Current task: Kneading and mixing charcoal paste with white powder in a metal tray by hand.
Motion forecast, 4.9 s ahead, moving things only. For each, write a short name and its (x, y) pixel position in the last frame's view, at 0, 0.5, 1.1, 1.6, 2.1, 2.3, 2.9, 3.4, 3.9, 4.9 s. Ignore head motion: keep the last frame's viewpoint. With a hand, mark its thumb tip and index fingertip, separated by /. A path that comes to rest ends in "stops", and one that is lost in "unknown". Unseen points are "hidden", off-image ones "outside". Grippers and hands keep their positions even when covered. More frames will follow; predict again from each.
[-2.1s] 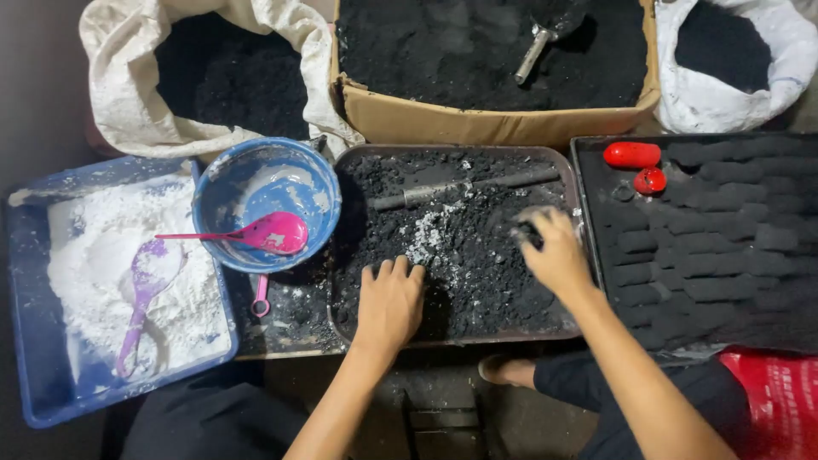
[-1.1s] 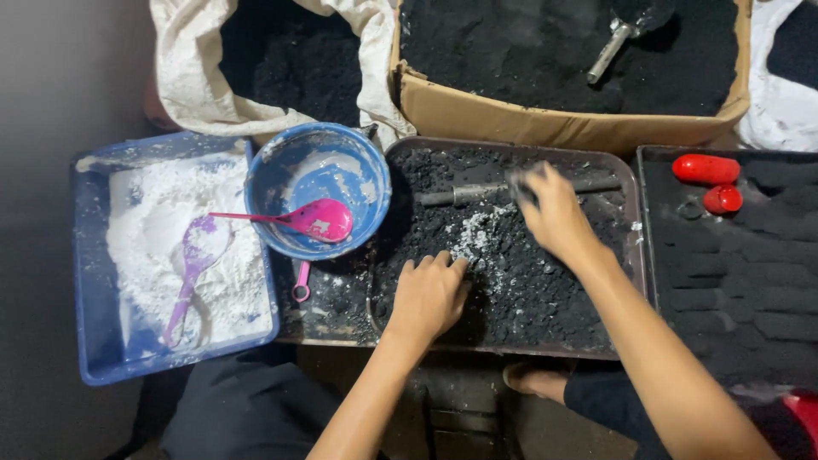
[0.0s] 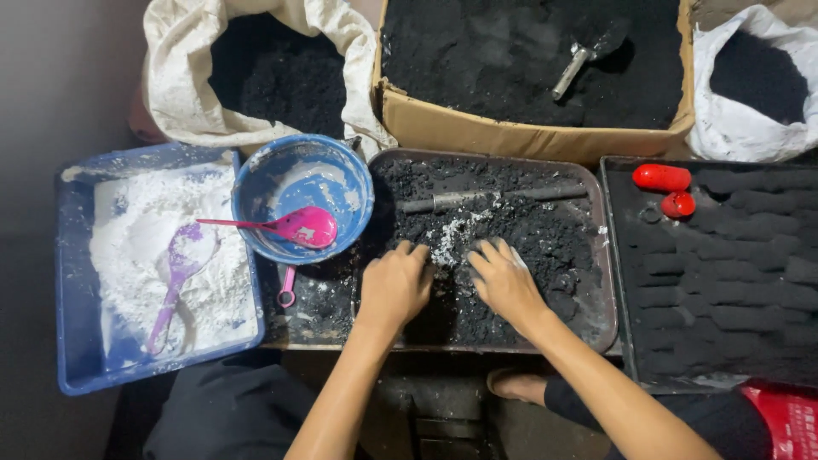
left hand: (430, 273)/(425, 253) (439, 277)/(435, 262) (438, 279)/(434, 260) (442, 280)/(434, 264) (438, 303)/(445, 283) (436, 301)/(444, 282) (440, 305)/(445, 283) (442, 300)/(447, 285) (437, 294)/(443, 271) (418, 293)/(437, 269)
right hand: (475, 278)/(470, 260) (534, 253)/(531, 234) (521, 264)/(544, 232) (492, 259)/(505, 257) (494, 231)/(504, 232) (503, 223)/(514, 222) (469, 262)/(476, 259) (467, 245)/(481, 248) (467, 274)/(474, 261) (449, 254)/(449, 233)

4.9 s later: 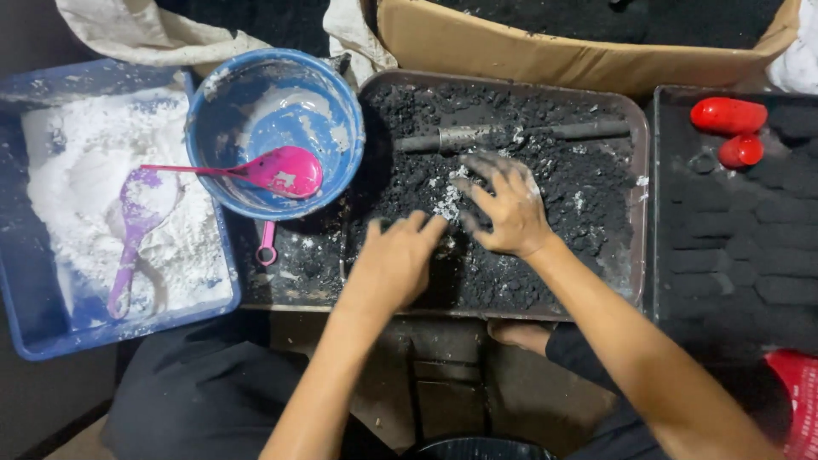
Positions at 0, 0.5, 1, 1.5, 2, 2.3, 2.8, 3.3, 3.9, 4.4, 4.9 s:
left hand: (418, 257)/(441, 229) (398, 242)/(409, 221) (405, 234)/(412, 210) (399, 227)/(404, 200) (426, 248)/(432, 217) (433, 281)/(420, 217) (439, 276)/(425, 214) (437, 271)/(424, 210) (428, 268)/(424, 216) (426, 276)/(424, 219) (434, 277)/(423, 221)
right hand: (457, 211)/(458, 184) (424, 218)/(421, 163) (413, 217)/(421, 208) (463, 226)/(448, 208) (522, 236)/(560, 190) (498, 239)/(554, 196) (501, 226)/(510, 203) (495, 190)/(513, 193) (492, 209)/(518, 169) (482, 206)/(476, 162) (499, 221)/(499, 189)

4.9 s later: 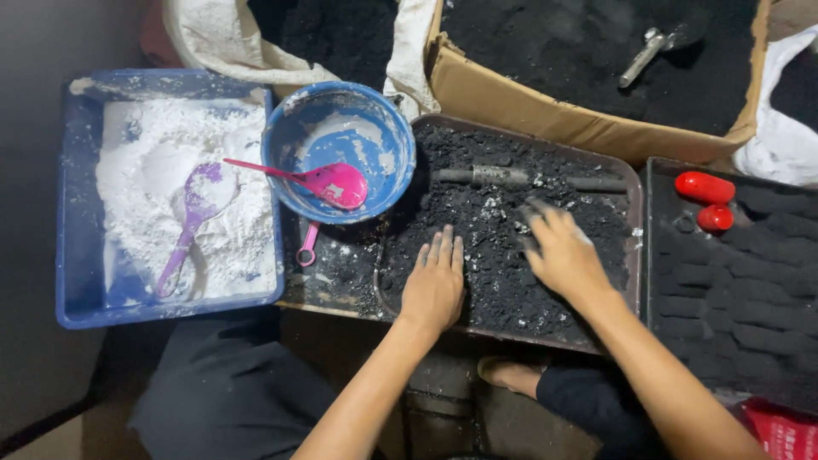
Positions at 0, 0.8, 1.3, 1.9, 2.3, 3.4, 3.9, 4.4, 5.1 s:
left hand: (460, 293)/(456, 242) (452, 294)/(458, 239) (469, 283)/(461, 239) (477, 264)/(474, 236) (483, 262)/(480, 240) (485, 265)/(482, 245) (488, 263)/(484, 246) (476, 251)/(475, 237) (474, 256)/(472, 238)
right hand: (524, 249)/(526, 221) (522, 215)/(519, 206) (510, 239)/(509, 237) (528, 253)/(525, 238) (547, 258)/(541, 225) (528, 255)/(522, 228) (522, 245)/(517, 227) (499, 229)/(499, 207) (487, 247)/(489, 206)

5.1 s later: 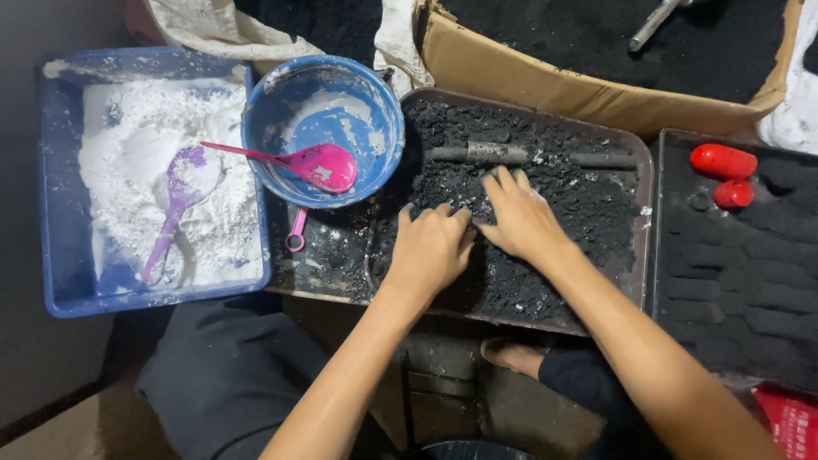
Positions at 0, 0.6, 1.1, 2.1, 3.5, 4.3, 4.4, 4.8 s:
left hand: (468, 238)/(466, 218) (470, 236)/(470, 220) (472, 239)/(471, 219) (475, 242)/(472, 221) (458, 234)/(466, 219) (455, 259)/(456, 247) (456, 259)/(458, 247) (459, 256)/(455, 229)
right hand: (484, 228)/(486, 184) (475, 199)/(494, 204) (521, 251)/(516, 229) (521, 274)/(515, 254) (478, 252)/(485, 229) (463, 181)/(472, 184) (464, 199)/(472, 194) (469, 243)/(477, 240)

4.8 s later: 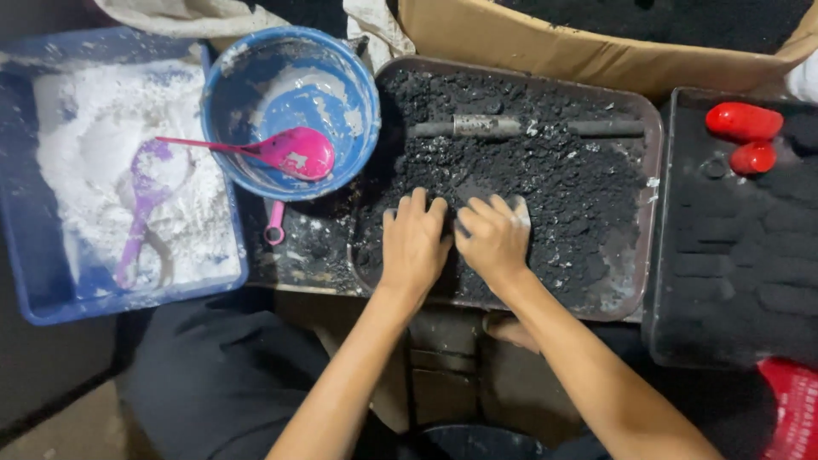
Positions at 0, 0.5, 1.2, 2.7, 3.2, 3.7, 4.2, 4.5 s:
left hand: (445, 243)/(439, 215) (441, 247)/(437, 226) (407, 236)/(408, 196) (454, 257)/(461, 237) (458, 250)/(462, 226) (491, 289)/(507, 251) (448, 224)/(440, 165) (481, 210)/(450, 160)
right hand: (457, 227)/(465, 224) (441, 172)/(450, 175) (432, 231)/(420, 180) (492, 212)/(503, 203) (460, 207)/(486, 204) (474, 189)/(493, 190) (546, 198)/(606, 165) (503, 200)/(569, 153)

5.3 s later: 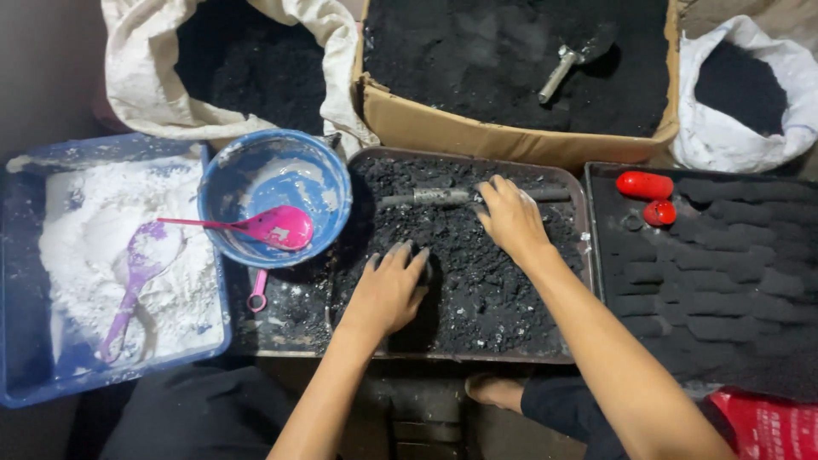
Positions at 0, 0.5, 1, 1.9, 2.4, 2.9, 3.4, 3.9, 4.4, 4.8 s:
left hand: (424, 290)/(427, 250) (410, 297)/(422, 271) (407, 302)/(423, 270) (411, 303)/(426, 272) (412, 304)/(425, 275) (415, 310)/(424, 281) (415, 327)/(426, 291) (415, 323)/(425, 291) (419, 320)/(441, 276) (413, 316)/(420, 290)
right hand: (481, 213)/(480, 190) (496, 231)/(495, 228) (509, 245)/(500, 235) (503, 244)/(499, 232) (508, 243)/(500, 225) (460, 271)/(471, 276) (460, 240)/(473, 244) (455, 291)/(459, 285) (443, 257)/(453, 266) (459, 295)/(455, 261)

